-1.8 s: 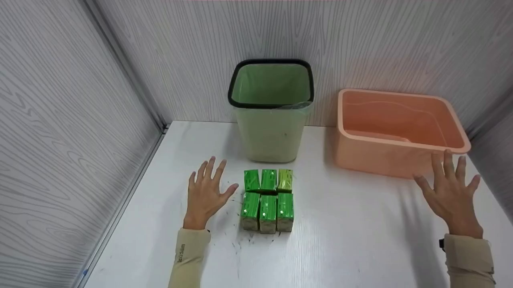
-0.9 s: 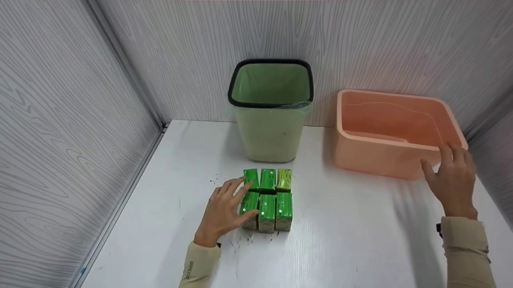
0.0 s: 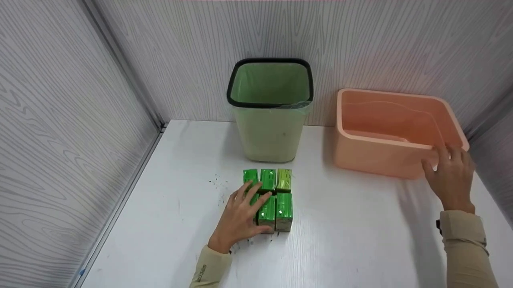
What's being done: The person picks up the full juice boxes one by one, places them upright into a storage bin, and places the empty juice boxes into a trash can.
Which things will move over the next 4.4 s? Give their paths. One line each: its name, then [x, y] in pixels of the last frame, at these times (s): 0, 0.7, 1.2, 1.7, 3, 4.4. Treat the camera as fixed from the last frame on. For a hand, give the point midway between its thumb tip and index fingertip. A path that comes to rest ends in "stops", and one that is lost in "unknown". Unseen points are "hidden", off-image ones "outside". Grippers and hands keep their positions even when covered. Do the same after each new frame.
green pineapple juice box: [284, 211] [284, 211] [284, 211] [284, 211] [285, 212] [305, 211]
green pineapple juice box: [251, 210] [251, 202] [251, 201] stops
green juice box: [267, 213] [267, 207] [267, 203] [267, 197] stops
left hand: [269, 207] [269, 200] [273, 203] [286, 209] [288, 208] [293, 213]
right hand: [425, 149] [425, 150] [425, 150] [426, 150] [415, 152] [413, 153]

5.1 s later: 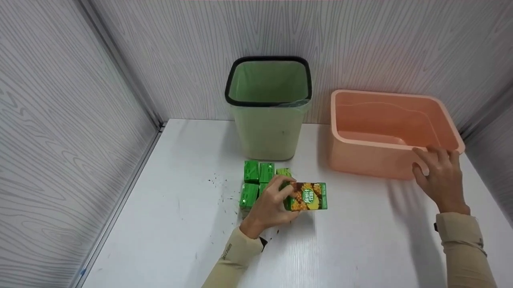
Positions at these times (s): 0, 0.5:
green pineapple juice box: [306, 197] [309, 186]

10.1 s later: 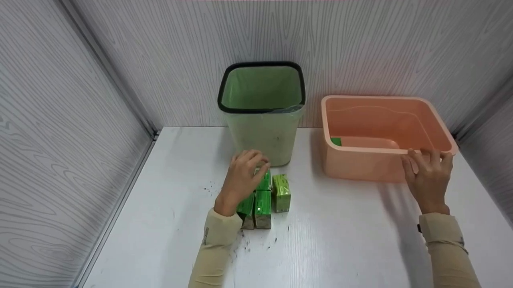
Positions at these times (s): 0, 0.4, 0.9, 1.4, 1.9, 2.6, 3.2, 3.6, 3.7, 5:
green pineapple juice box: [246, 210] [246, 210] [246, 210] [246, 210] [246, 210] [246, 210] [247, 209] [245, 212] [243, 213] [231, 194]
left hand: [267, 160] [261, 167] [255, 175] [254, 183] [253, 192] [255, 199] [252, 204] [247, 211] [246, 212] [224, 197]

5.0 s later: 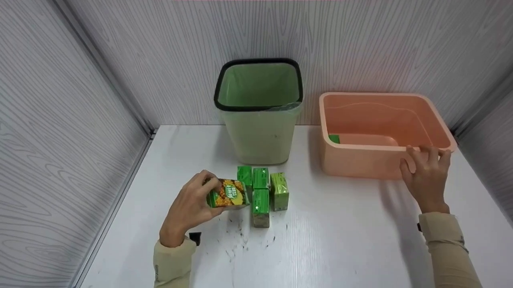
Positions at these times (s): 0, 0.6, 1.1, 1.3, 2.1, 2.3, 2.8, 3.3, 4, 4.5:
green pineapple juice box: [228, 194] [235, 186] [250, 178] [253, 178] [264, 173] [267, 171] [280, 164] [291, 162] [304, 153] [313, 146]
left hand: [221, 196] [228, 192] [241, 183] [246, 182] [258, 177] [260, 175] [271, 169] [284, 164] [295, 157] [301, 151]

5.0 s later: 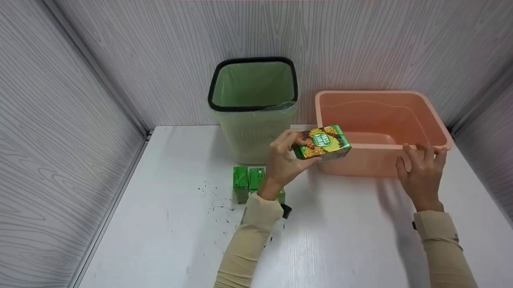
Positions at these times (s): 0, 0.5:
green pineapple juice box: [322, 143] [334, 142]
left hand: [309, 148] [320, 146]

